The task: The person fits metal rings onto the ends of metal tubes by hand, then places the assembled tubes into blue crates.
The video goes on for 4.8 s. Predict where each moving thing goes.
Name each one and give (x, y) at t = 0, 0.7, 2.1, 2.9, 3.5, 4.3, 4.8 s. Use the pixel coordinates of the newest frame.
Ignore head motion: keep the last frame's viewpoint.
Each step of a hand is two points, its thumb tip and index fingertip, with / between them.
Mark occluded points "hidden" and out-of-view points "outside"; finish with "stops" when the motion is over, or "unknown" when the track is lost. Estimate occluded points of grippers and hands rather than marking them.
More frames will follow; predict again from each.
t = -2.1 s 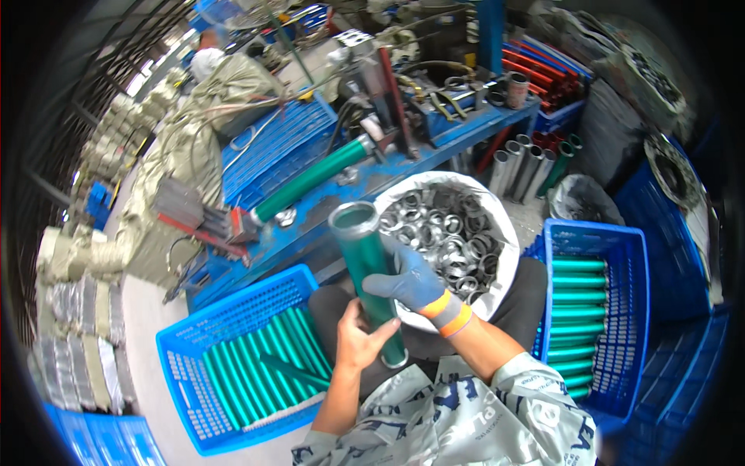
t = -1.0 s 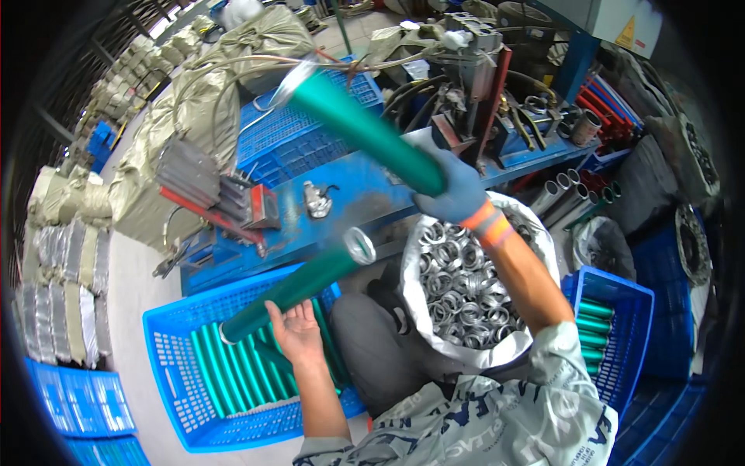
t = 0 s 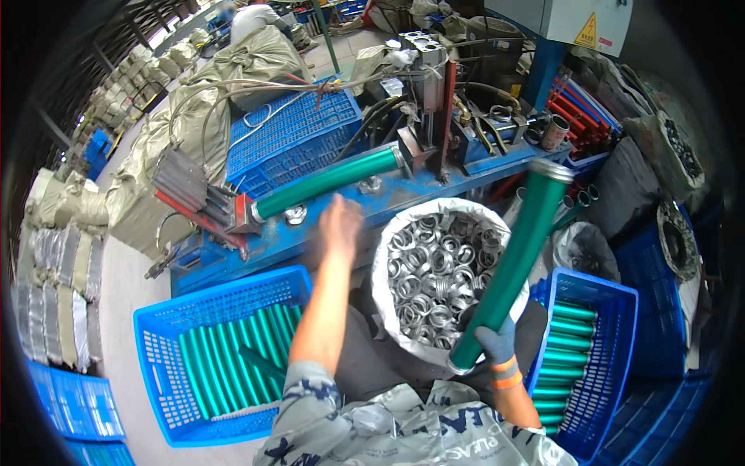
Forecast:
green metal tube with end rings: (517, 263) (389, 357) (629, 340) (556, 391) hidden hidden hidden
green metal tube: (268, 366) (268, 366) (268, 366) (268, 366) (268, 366) (284, 356) (245, 310)
left hand: (333, 200)/(343, 202) (388, 339)/(370, 305) (341, 284)/(333, 262) (364, 294)/(359, 284) (265, 352)/(255, 354) (298, 360)/(301, 359) (257, 333)/(243, 324)
right hand: (472, 334)/(475, 299) (415, 382)/(427, 352) (556, 367)/(569, 350) (525, 385)/(512, 393) (562, 338)/(562, 334) (434, 296)/(436, 272) (458, 294)/(458, 286)

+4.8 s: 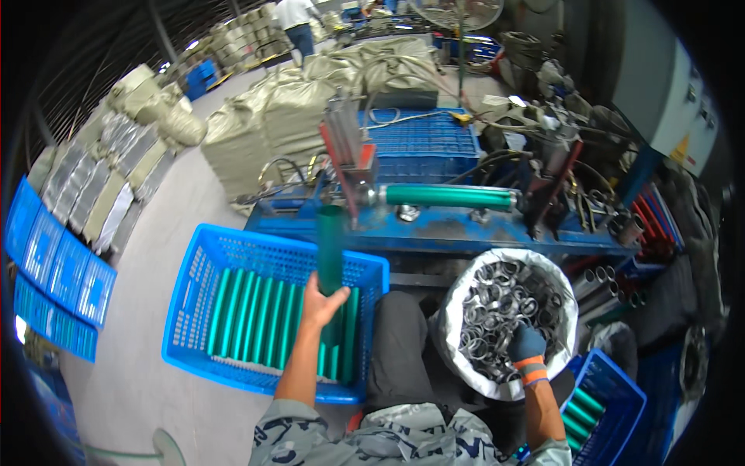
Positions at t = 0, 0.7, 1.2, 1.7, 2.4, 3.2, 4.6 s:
green metal tube with end rings: (448, 196) (448, 196) (448, 196) (448, 196) (448, 196) (448, 196) (646, 243)
green metal tube: (331, 270) (470, 343) (458, 345) (451, 345) (407, 321) (426, 330) (450, 190)
silver threaded metal ring: hidden (535, 347) (528, 353) (517, 350) (316, 228) (320, 294) (374, 186)
silver threaded metal ring: hidden hidden hidden hidden hidden (499, 346) (519, 195)
left hand: (347, 290)/(335, 278) (444, 352)/(460, 327) (431, 354)/(451, 331) (429, 355)/(449, 330) (417, 331)/(413, 306) (403, 320)/(410, 312) (444, 188)/(443, 189)
right hand: (517, 337)/(520, 330) (538, 358)/(530, 344) (521, 367)/(531, 330) (516, 356)/(517, 331) (491, 349)/(493, 342) (504, 361)/(511, 330) (600, 300)/(609, 280)

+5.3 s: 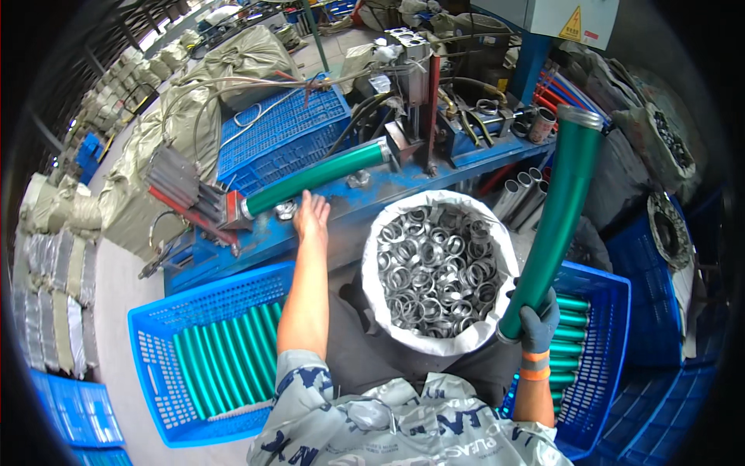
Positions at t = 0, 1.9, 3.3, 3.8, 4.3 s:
green metal tube: hidden (265, 358) (241, 355) (348, 327) (361, 340)
left hand: (306, 193)/(311, 197) (285, 362)/(277, 365) (259, 345)/(250, 347) (339, 343)/(337, 310) (348, 359)/(357, 324)
right hand: (528, 311)/(534, 281) (536, 310)/(538, 301) (468, 302)/(467, 291) (465, 312)/(448, 300) (443, 332)/(439, 296)

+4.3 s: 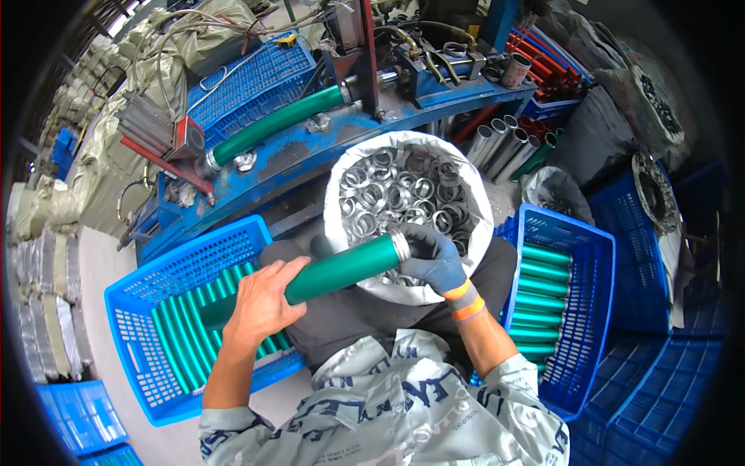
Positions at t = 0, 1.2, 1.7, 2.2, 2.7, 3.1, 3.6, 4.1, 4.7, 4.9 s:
green metal tube: (277, 120) (277, 120) (277, 120) (277, 120) (277, 120) (277, 120) (270, 123) (425, 37) (564, 190) (577, 213)
green metal tube: (312, 280) (244, 289) (291, 276) (286, 281) (290, 282) (275, 276) (254, 250) (287, 159) (278, 131) (280, 130)
silver threaded metal ring: (212, 161) (212, 161) (212, 161) (212, 161) (212, 161) (212, 161) (210, 158) outside (601, 80) (610, 98)
silver threaded metal ring: (346, 93) (346, 93) (346, 93) (346, 93) (346, 93) (346, 93) (335, 90) (393, 161) (482, 292) (500, 313)
silver threaded metal ring: (399, 246) (142, 237) (195, 301) (186, 302) (189, 299) (193, 300) (176, 294) (192, 185) (203, 161) (206, 161)
silver threaded metal ring: hidden (389, 242) (388, 249) (393, 251) (390, 251) (353, 239) (310, 198) (362, 115) (340, 91) (342, 91)
left hand: (300, 302)/(306, 261) (241, 282)/(239, 261) (250, 284)/(261, 270) (253, 286)/(265, 271) (258, 286)/(269, 269) (239, 281)/(254, 266) (218, 265)/(230, 252) (259, 156)/(264, 149) (261, 121)/(269, 125) (262, 119)/(271, 125)
right hand: (404, 269)/(398, 229) (385, 248)/(389, 234) (394, 267)/(392, 226) (391, 280)/(388, 225) (393, 262)/(387, 231) (370, 225)/(363, 197) (296, 109)/(291, 90) (396, 121)/(405, 90) (507, 251)/(513, 232) (526, 266)/(542, 249)

